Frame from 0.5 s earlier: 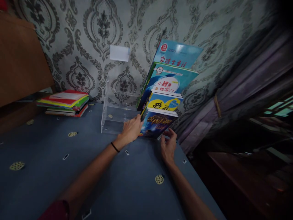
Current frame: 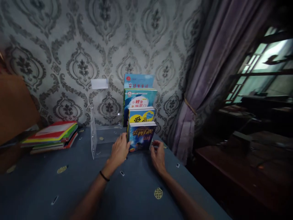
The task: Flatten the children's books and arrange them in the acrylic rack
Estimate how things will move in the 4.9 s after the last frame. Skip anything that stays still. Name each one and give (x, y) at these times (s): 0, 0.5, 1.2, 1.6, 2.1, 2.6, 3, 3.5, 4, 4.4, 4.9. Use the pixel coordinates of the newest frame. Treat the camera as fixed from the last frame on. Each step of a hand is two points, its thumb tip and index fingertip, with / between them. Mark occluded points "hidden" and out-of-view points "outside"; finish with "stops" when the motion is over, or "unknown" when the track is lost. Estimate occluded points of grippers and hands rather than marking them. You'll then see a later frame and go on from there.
left hand: (128, 141)/(127, 136) (101, 169)/(105, 163) (103, 169)/(106, 166) (102, 169)/(106, 170) (88, 172)/(93, 170) (74, 169)/(80, 167) (48, 139)/(52, 137) (61, 136)/(61, 132) (63, 138)/(63, 133) (55, 135)/(60, 132) (48, 147)/(52, 136)
right hand: (151, 144)/(153, 142) (134, 158)/(142, 167) (133, 160)/(142, 168) (131, 162)/(138, 172) unknown

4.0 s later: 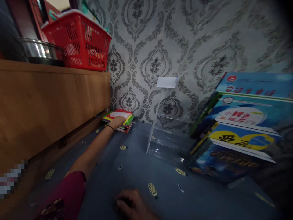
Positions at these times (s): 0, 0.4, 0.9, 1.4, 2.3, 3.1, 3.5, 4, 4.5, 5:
thin red children's picture book: (120, 116) (120, 117) (121, 120) (122, 125) (125, 159) (192, 212) outside outside outside outside
left hand: (125, 125)/(125, 121) (123, 121)/(125, 119) (118, 128)/(121, 120) (119, 136)/(122, 132) (137, 183)/(133, 181) (169, 186)/(167, 184) (165, 186)/(168, 183) (172, 194)/(176, 191) (186, 197)/(180, 194) (184, 196)/(180, 192)
right hand: (115, 201)/(112, 202) (114, 201)/(112, 205) (115, 199)/(113, 201) (123, 185)/(118, 187) (139, 173)/(139, 170) (228, 215)/(218, 203) (225, 213)/(216, 208) outside outside/(202, 205) outside/(211, 208)

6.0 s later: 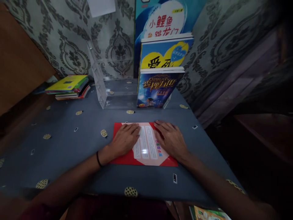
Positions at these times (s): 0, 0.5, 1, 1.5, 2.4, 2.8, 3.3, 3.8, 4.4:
left hand: (139, 135)/(141, 128) (116, 127)/(120, 125) (114, 126)/(120, 122) (111, 124)/(118, 120) (111, 124)/(118, 120) (111, 124)/(118, 120) (114, 125)/(119, 121) (119, 131)/(121, 124) (120, 130)/(121, 126)
right hand: (156, 130)/(152, 124) (155, 130)/(151, 124) (116, 142)/(114, 130) (129, 137)/(124, 130) (120, 151)/(108, 148) (118, 169)/(105, 167) (115, 167)/(106, 162) (122, 151)/(119, 139) (162, 126)/(154, 122)

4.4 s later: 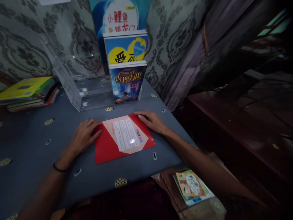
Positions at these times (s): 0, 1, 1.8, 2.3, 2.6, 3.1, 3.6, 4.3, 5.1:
thin red children's picture book: (124, 137) (124, 133) (122, 133) stops
left hand: (102, 129)/(103, 125) (149, 151)/(156, 146) (115, 154)/(124, 145) (117, 152)/(124, 143) (122, 150)/(132, 141) (121, 153)/(131, 144) (99, 158)/(112, 150) (98, 160)/(111, 149) (99, 161)/(112, 151)
right hand: (139, 116)/(133, 114) (139, 114)/(133, 112) (138, 119)/(133, 114) (137, 118)/(129, 115) (133, 120)/(129, 115) (129, 128)/(129, 115) stops

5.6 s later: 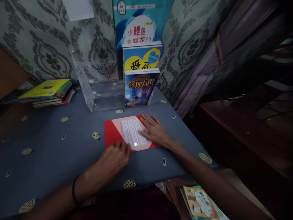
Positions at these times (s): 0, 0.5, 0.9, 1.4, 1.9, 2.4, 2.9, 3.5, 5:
left hand: (116, 157)/(128, 148) (128, 155)/(139, 144) (129, 150)/(138, 140) (133, 148)/(137, 140) (133, 149)/(141, 142) (131, 145)/(139, 138) (127, 153)/(128, 145) (108, 133)/(109, 125) (128, 140)/(131, 141)
right hand: (138, 131)/(139, 118) (138, 131)/(139, 118) (138, 131)/(138, 118) (138, 132)/(139, 119) (139, 132)/(134, 124) (145, 138)/(140, 135) (148, 144)/(141, 137) (148, 145)/(141, 137) (151, 134)/(145, 129)

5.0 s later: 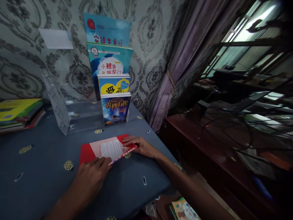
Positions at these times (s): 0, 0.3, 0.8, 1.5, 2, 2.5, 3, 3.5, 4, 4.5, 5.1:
thin red children's picture book: (107, 152) (106, 148) (92, 156) (103, 161) stops
left hand: (106, 164)/(110, 163) (98, 163)/(104, 161) (76, 151)/(79, 144) (84, 145)/(80, 138) (80, 146)/(84, 141) (81, 147)/(78, 133) (80, 147)/(78, 133) (81, 147)/(78, 134) (81, 147)/(78, 134) (81, 147)/(79, 135) (84, 147)/(86, 139)
right hand: (128, 152)/(122, 147) (120, 144)/(120, 131) (111, 143)/(108, 145) (110, 148)/(114, 146) (114, 147)/(118, 144) (84, 149)/(81, 152) (83, 148)/(81, 147) (89, 146)/(89, 143) (105, 139)/(101, 136) (109, 136)/(105, 133) (114, 130)/(109, 127)

